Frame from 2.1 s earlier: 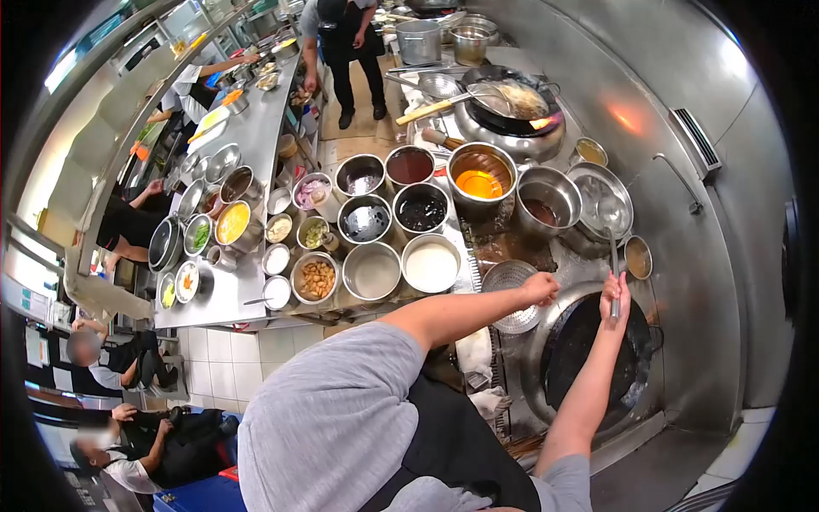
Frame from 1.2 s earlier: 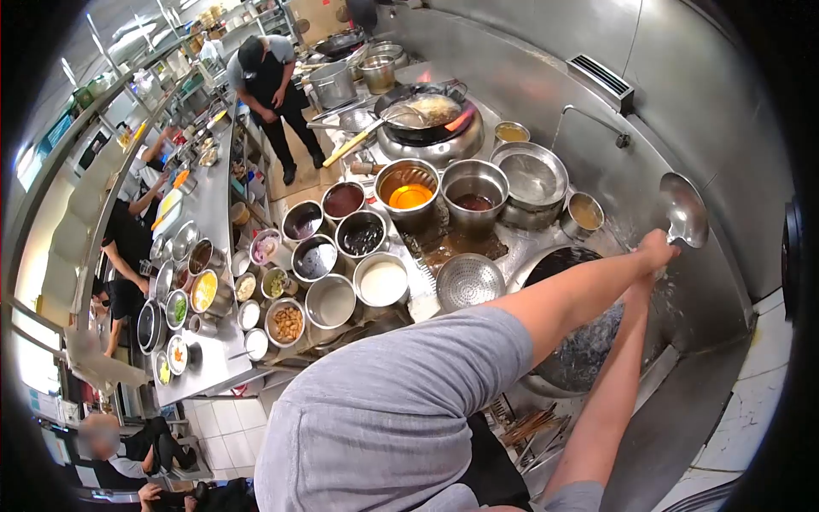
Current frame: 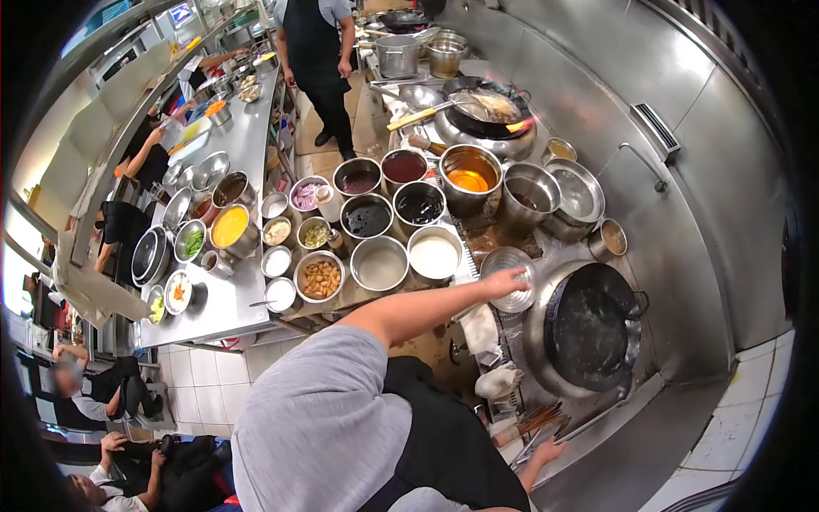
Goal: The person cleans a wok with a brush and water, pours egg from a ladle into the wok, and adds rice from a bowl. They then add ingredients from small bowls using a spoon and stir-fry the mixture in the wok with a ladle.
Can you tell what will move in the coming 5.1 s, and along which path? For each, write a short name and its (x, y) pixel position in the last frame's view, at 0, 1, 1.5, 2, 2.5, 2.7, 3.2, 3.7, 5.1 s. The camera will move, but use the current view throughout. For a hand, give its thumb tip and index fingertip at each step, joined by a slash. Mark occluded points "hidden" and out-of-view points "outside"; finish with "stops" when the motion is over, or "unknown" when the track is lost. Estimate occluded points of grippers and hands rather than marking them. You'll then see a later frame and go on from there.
bamboo wok brush: (531, 424) (541, 420) (597, 347) (595, 346) (608, 341) (606, 294) (625, 350) (573, 332) (602, 399)
small white folded cloth: (498, 381) (498, 380) (502, 379) (495, 382) (488, 353) (516, 352) (538, 360) (529, 312) (600, 340)
black wok: (592, 326) (592, 326) (592, 326) (592, 326) (592, 326) (592, 326) (591, 327) (589, 318) (637, 370)
left hand: (529, 288)/(525, 270) (489, 374)/(492, 361) (496, 390)/(509, 360) (499, 389)/(515, 371) (506, 330)/(508, 343) (539, 331)/(533, 344) (552, 348)/(547, 344) (548, 308)/(547, 305) (586, 348)/(607, 333)
right hand: (554, 438)/(564, 441) (528, 418)/(550, 424) (602, 377)/(609, 364) (599, 366)/(603, 356) (609, 354)/(614, 348) (594, 304)/(602, 305) (623, 359)/(625, 355) (568, 353)/(576, 346) (606, 401)/(605, 402)

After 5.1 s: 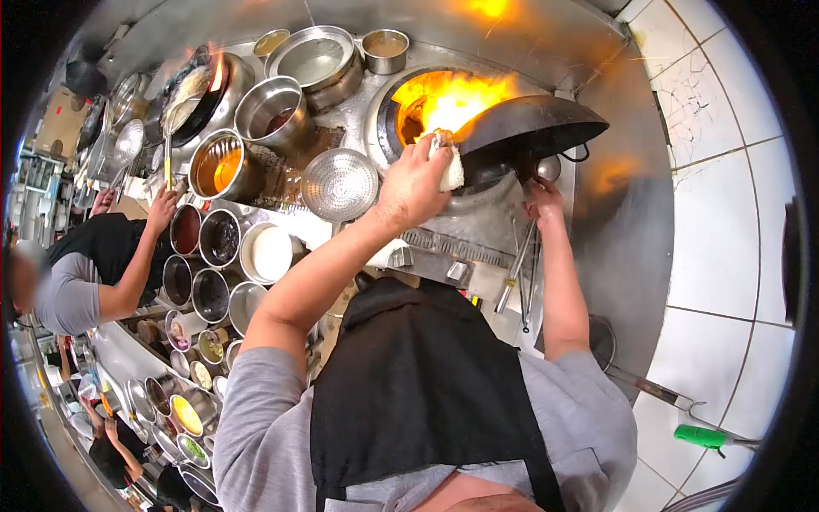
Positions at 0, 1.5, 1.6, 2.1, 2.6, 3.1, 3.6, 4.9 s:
bamboo wok brush: (529, 177) (426, 133) (430, 150) (455, 162) (447, 150) (467, 119) (487, 146) (501, 261)
small white folded cloth: (447, 164) (428, 275) stops
black wok: (527, 132) (446, 126) stops
left hand: (441, 187)/(445, 151) (442, 253)/(432, 219) (446, 236)/(446, 200) (443, 237)/(452, 199) (445, 241)/(453, 199) unknown
right hand: (532, 178)/(534, 176) (446, 145)/(446, 135) (461, 154)/(457, 146) (486, 170)/(479, 160) (478, 160)/(468, 147) (488, 136)/(482, 126) (507, 154)/(497, 139) (483, 260)/(487, 240)

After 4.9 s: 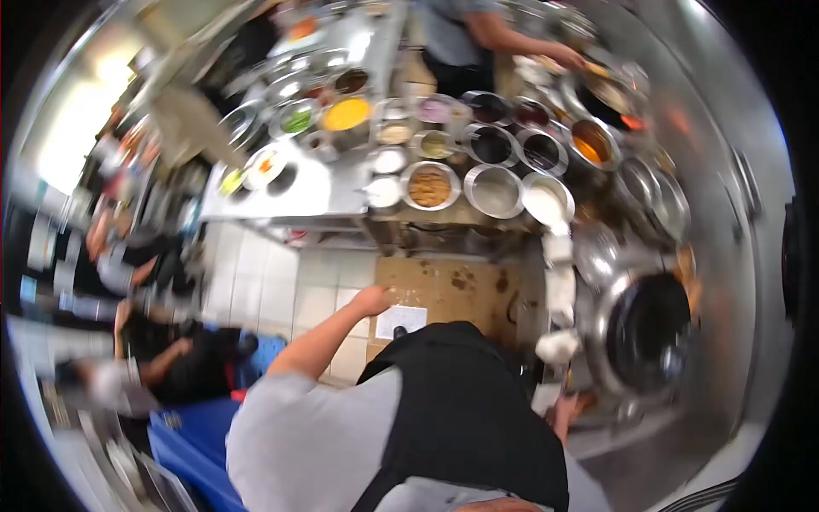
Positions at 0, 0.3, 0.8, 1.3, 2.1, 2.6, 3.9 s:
long knotted cream towel: (189, 122) (189, 122) (197, 110) (164, 110) (189, 117) (196, 107) (181, 128)
steel bowl of rice with orange topping: (265, 166) (265, 166) (265, 166) (265, 166) (265, 166) (265, 166) (322, 194)
left hand: (390, 304)/(391, 288) (312, 226)/(300, 207) (172, 129)/(183, 117) (152, 145)/(169, 135) (106, 136)/(116, 124) (211, 157)/(188, 131) (305, 209)/(303, 210)
right hand: (560, 392)/(575, 389) (519, 297)/(541, 282) (306, 159)/(302, 127) (181, 111)/(162, 107) (214, 105)/(207, 102) (186, 120)/(188, 114) (370, 194)/(371, 193)

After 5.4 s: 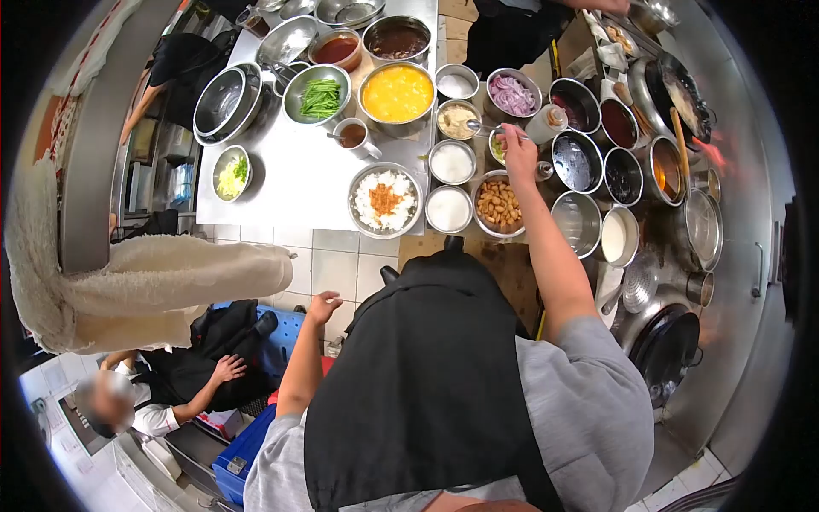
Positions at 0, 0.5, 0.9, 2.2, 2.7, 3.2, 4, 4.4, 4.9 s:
small metal spoon: (484, 127) (478, 126) (487, 132) (486, 131) (472, 156) (468, 165) (473, 93) (459, 87) (458, 88)
left hand: (340, 296)/(337, 296) (347, 331)/(339, 323) (343, 313)/(335, 305) (339, 320)/(334, 313) (336, 317)/(331, 310) (334, 317)/(330, 310) (338, 323)/(333, 316) (348, 341)/(341, 335) (353, 334)/(346, 328)
right hand: (510, 128)/(502, 127) (500, 124)/(493, 123) (500, 124)/(493, 125) (514, 132)/(504, 131) (488, 150)/(484, 151) (486, 158)/(478, 160) (490, 89)/(486, 88) (473, 78)/(469, 78) (472, 78)/(467, 79)

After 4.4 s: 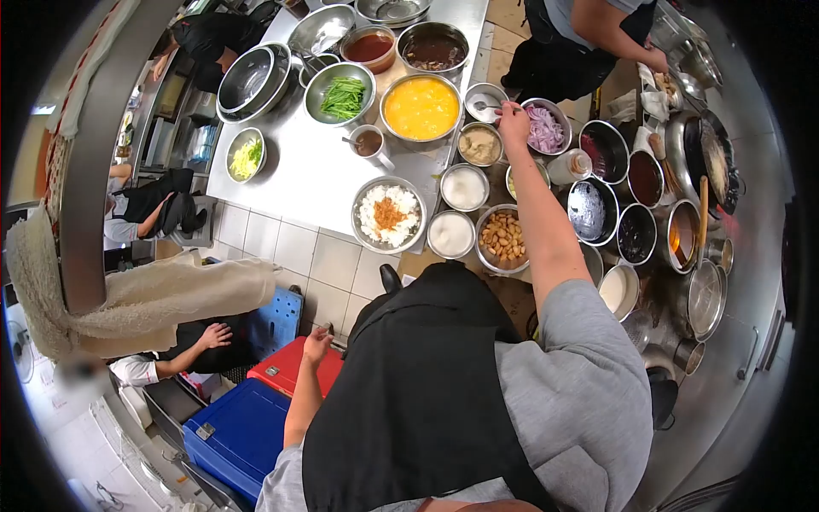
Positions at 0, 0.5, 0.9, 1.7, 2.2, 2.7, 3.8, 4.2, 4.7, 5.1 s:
small metal spoon: (490, 108) (490, 108) (491, 108) (491, 108) (499, 107) (523, 149) (462, 208) stops
left hand: (332, 337)/(327, 329) (338, 331)/(332, 324) (338, 333)/(333, 325) (339, 330)/(335, 323) (342, 335)/(335, 327) (351, 290)/(350, 280) (356, 292)/(355, 294) (391, 276)/(387, 276) (434, 313)/(428, 311) (545, 398)/(552, 388)
right hand: (505, 104)/(500, 102) (504, 104)/(498, 103) (510, 103)/(504, 103) (506, 102)/(501, 102) (518, 104)/(513, 104) (533, 150)/(524, 145) (412, 359)/(402, 356) (464, 403)/(461, 395) (540, 444)/(552, 450) (524, 443)/(527, 448)

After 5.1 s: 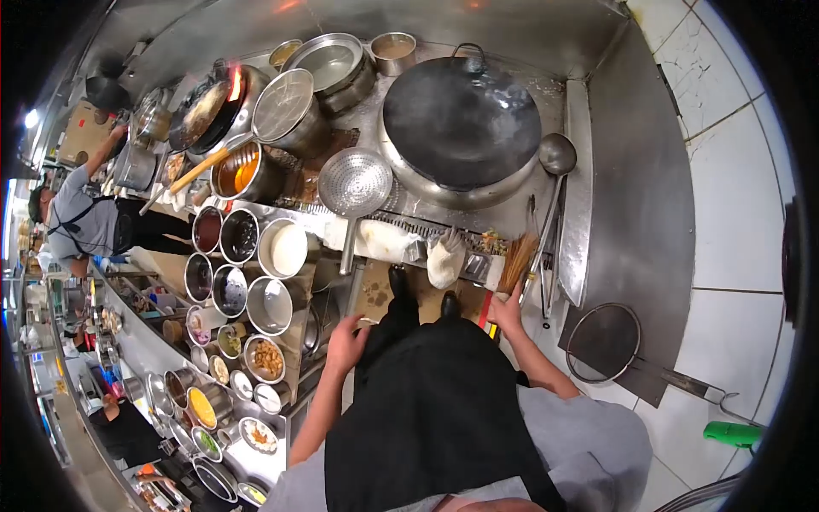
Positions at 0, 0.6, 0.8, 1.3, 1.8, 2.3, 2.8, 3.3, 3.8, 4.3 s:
long steel ladle: (558, 170) (558, 170) (558, 170) (558, 170) (558, 170) (561, 168) (581, 108) (279, 92) (252, 166) (336, 64)
bamboo wok brush: (514, 269) (531, 85) (423, 134) (561, 170) (518, 250) (518, 250) (518, 250) (518, 250) hidden hidden
mesh strainer with wooden handle: (269, 122) (269, 122) (269, 122) (269, 122) (269, 122) (273, 116) (251, 124) stops
left hand: (368, 330)/(363, 318) (462, 193)/(459, 192) (460, 193)/(457, 194) (459, 193)/(457, 190) (223, 176)/(221, 170) (203, 183)/(200, 174) (253, 192)/(258, 181) (258, 187)/(274, 181) (279, 276)/(294, 267) (334, 266)/(349, 259)
right hand: (495, 297)/(517, 279) (508, 114)/(516, 106) (440, 144)/(444, 137) (546, 195)/(561, 187) (524, 284)/(534, 267) (540, 258)/(540, 256) (518, 220)/(540, 205) (284, 167)/(285, 143) (248, 187)/(247, 192) (333, 146)/(315, 145)

